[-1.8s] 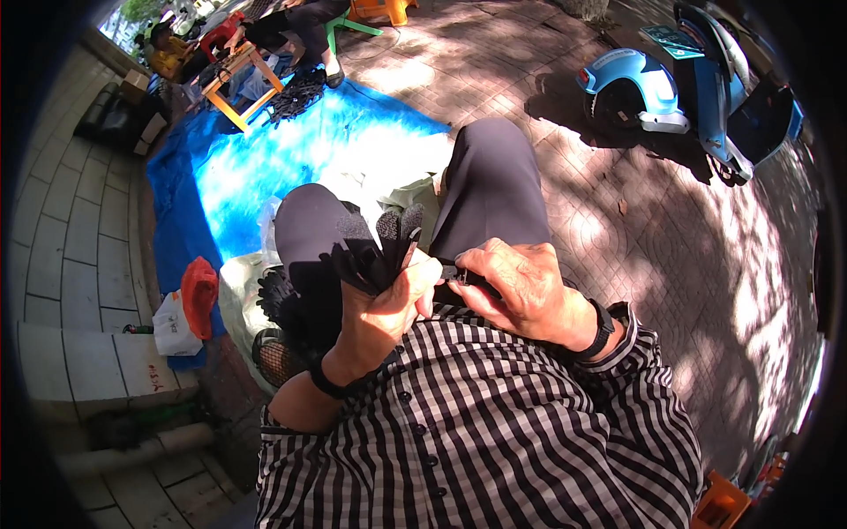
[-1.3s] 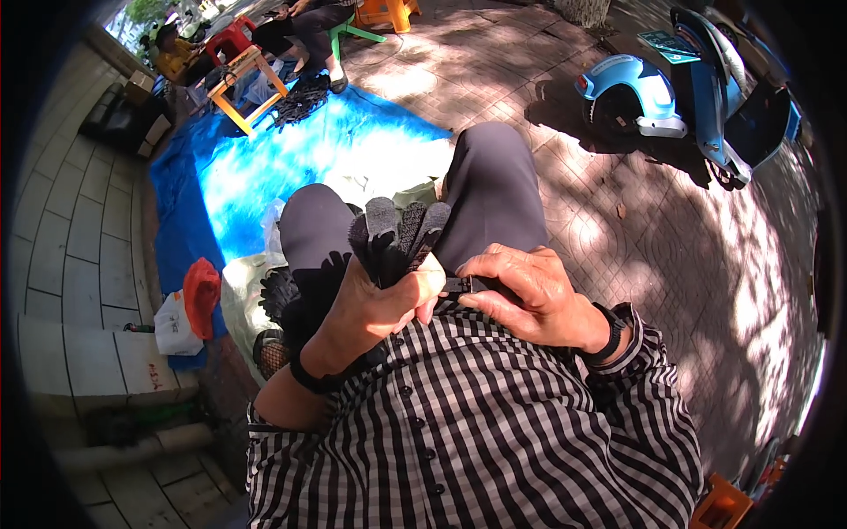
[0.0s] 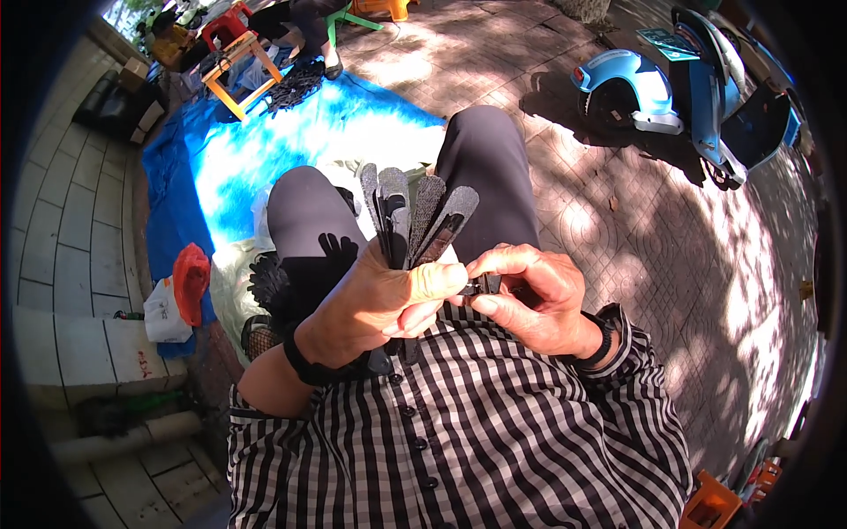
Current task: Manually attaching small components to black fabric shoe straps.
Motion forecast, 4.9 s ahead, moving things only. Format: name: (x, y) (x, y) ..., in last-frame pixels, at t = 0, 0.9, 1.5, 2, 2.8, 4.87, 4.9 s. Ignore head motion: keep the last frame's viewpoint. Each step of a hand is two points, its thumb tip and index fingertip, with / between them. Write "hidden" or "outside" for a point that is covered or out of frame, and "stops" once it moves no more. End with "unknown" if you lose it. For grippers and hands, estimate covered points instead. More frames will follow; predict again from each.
bunch of black fabric straps: (410, 227) (406, 229) (407, 233) (405, 254) (415, 277) (462, 285) (468, 282)
black fabric strap with buckle: (478, 284) (474, 281) (477, 288) (469, 306) (468, 317) hidden hidden
left hand: (462, 270)/(455, 289) (453, 279)/(450, 293) (460, 283)/(459, 299) (451, 303)/(445, 312) (452, 313)/(444, 321) (470, 308)/(458, 310) (475, 306)/(462, 310)
right hand: (471, 304)/(474, 270) (472, 297)/(470, 268) (478, 303)/(476, 275) (466, 316)/(470, 291) (463, 328)/(470, 304) (476, 308)/(488, 306) (479, 306)/(491, 304)

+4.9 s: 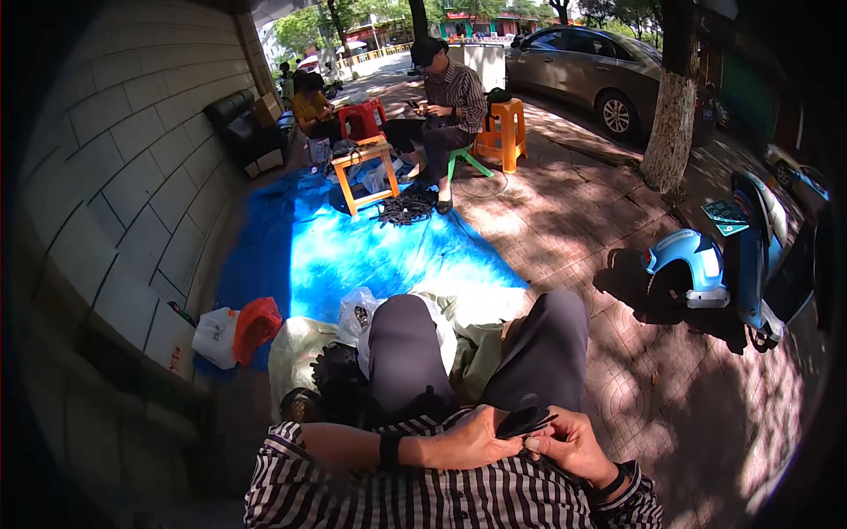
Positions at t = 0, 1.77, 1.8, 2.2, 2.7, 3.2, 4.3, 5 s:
bunch of black fabric straps: (523, 421) (512, 396) (514, 396) (509, 398) (507, 418) (501, 401) (500, 426) (508, 448)
black fabric strap with buckle: hidden (537, 442) (538, 444) (534, 445) (528, 448) (534, 448) (528, 461) (527, 453)
left hand: (523, 439)/(512, 440) (526, 438)/(522, 442) (526, 439)/(522, 442) (521, 443)/(519, 441) (513, 447)/(506, 445) (519, 445)/(518, 447) (518, 457)/(512, 455) (508, 454)/(515, 454)
right hand: (526, 439)/(535, 440) (529, 453)/(544, 432) (530, 453)/(545, 432) (527, 457)/(540, 436) (521, 455)/(534, 438) (528, 458)/(541, 439) (522, 470)/(535, 451) (526, 454)/(534, 446)

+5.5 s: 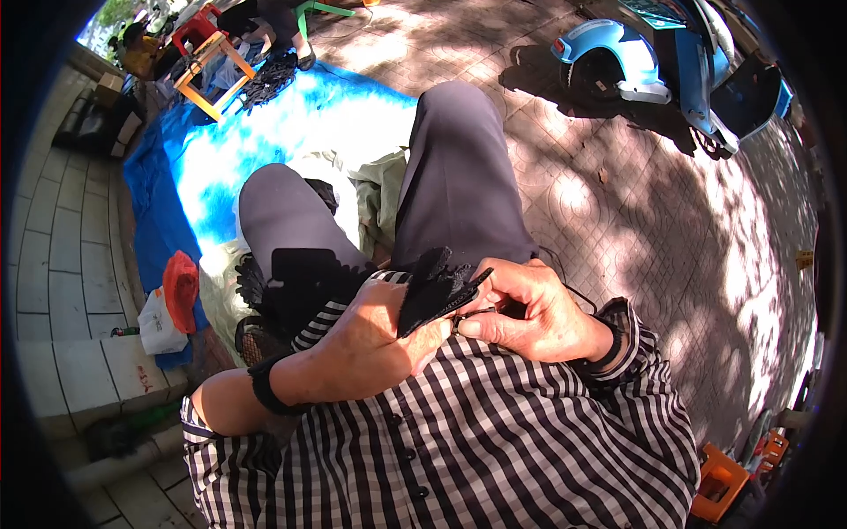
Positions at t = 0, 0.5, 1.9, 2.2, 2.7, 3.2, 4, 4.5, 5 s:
bunch of black fabric straps: (434, 291) (446, 280) (403, 252) (423, 256) (411, 256) (401, 252) (409, 287) (420, 281) (413, 283)
black fabric strap with buckle: (463, 317) (475, 316) (475, 312) (472, 317) (472, 321) (467, 320) (457, 333) (445, 318) (435, 289)
left hand: (450, 323)/(469, 301) (456, 308)/(450, 320) (448, 306)/(445, 321) (456, 315)/(444, 327) (453, 317)/(444, 328) (446, 312)/(438, 329) (436, 332)/(427, 334) (440, 315)/(430, 332) (438, 326)/(420, 351)
right hand: (465, 331)/(473, 319) (466, 332)/(472, 302) (470, 330)/(477, 291) (463, 335)/(468, 300) (467, 345)/(473, 310) (461, 341)/(471, 306) (459, 345)/(456, 323) stops

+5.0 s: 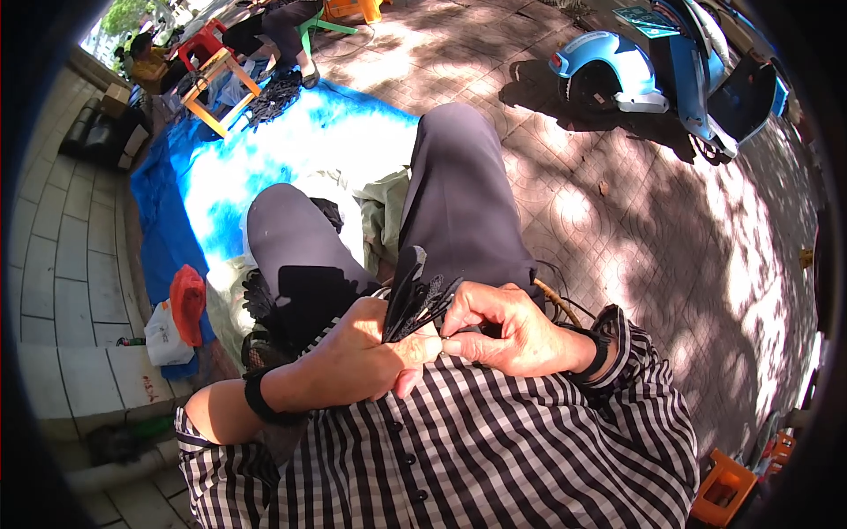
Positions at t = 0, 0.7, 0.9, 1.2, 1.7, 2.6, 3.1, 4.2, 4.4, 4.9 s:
bunch of black fabric straps: (414, 299) (356, 246) (354, 241) (378, 243) (393, 245) (382, 227) (388, 224) (417, 285) (430, 289) (436, 278)
black fabric strap with buckle: (436, 304) (423, 266) (428, 257) (433, 249) (441, 244) (420, 222) (427, 214) hidden hidden hidden
left hand: (439, 339)/(421, 363) (387, 266)/(398, 284) (392, 259)/(400, 277) (412, 263)/(411, 282) (429, 274)/(425, 280) (417, 252)/(423, 247) (421, 236)/(428, 238) (441, 264)/(429, 270) (442, 282)/(429, 278) (450, 285)/(437, 278)
right hand: (449, 345)/(457, 334) (500, 321)/(503, 306) (444, 293)/(450, 263) (433, 256)/(437, 261) (449, 250)/(458, 283) (456, 216)/(448, 206) (450, 227)/(451, 242) (444, 244)/(425, 242) (450, 256)/(437, 252) (463, 266)/(456, 264)

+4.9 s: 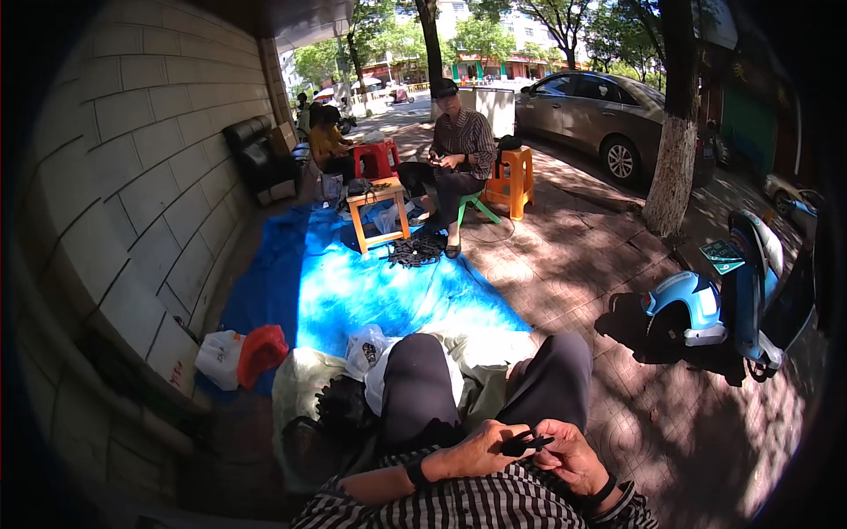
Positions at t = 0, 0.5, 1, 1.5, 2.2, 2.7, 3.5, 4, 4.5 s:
bunch of black fabric straps: (523, 443) (534, 440) (531, 425) (493, 400) (333, 416) hidden hidden hidden hidden
bunch of black fabric straps: hidden hidden hidden hidden hidden (342, 413) (485, 403) (485, 395) (501, 398)
single black fabric strap: hidden hidden hidden hidden hidden hidden (511, 412) (518, 411) (523, 390)
left hand: (530, 450)/(523, 443) (535, 447)/(541, 432) (536, 435)/(519, 445) (499, 420)/(487, 436) (343, 424)/(344, 427) (354, 420)/(352, 419) (496, 432)/(503, 435) (500, 413)/(499, 426) (514, 415)/(515, 406)
right hand: (543, 441)/(539, 439) (557, 421)/(555, 426) (548, 428)/(547, 432) (552, 423)/(546, 423) (535, 451)/(531, 438) (529, 448)/(524, 433) (531, 405)/(522, 405) (545, 395)/(538, 402) (562, 389)/(525, 388)

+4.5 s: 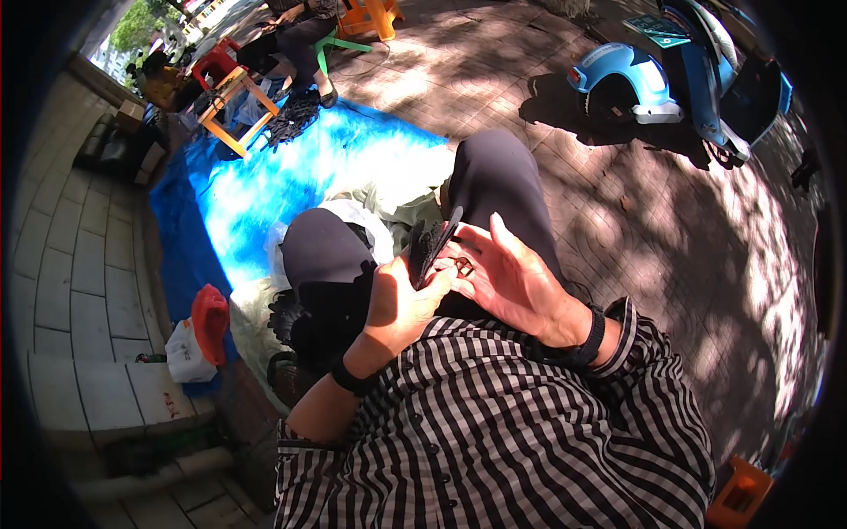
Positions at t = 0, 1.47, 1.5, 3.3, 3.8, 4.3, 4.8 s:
bunch of black fabric straps: (425, 254) (398, 246) (396, 246) (424, 265) (404, 268) (371, 248) (414, 269)
single black fabric strap: (449, 231) (433, 239) (432, 239) (470, 287) (463, 287) (489, 273) (468, 293)
small metal buckle: (463, 267) (446, 270) (445, 270) (461, 295) (459, 292) (487, 272) (468, 292)
left hand: (451, 270)/(447, 256) (428, 267)/(440, 269) (425, 266)/(439, 271) (459, 303)/(469, 325) (452, 295)/(461, 303) (407, 258)/(428, 256) (442, 288)/(443, 308)
right hand: (499, 216)/(447, 232) (462, 262)/(454, 268) (461, 263)/(454, 268) (476, 305)/(465, 288) (470, 296)/(462, 287) (478, 280)/(476, 258) (468, 304)/(464, 281)

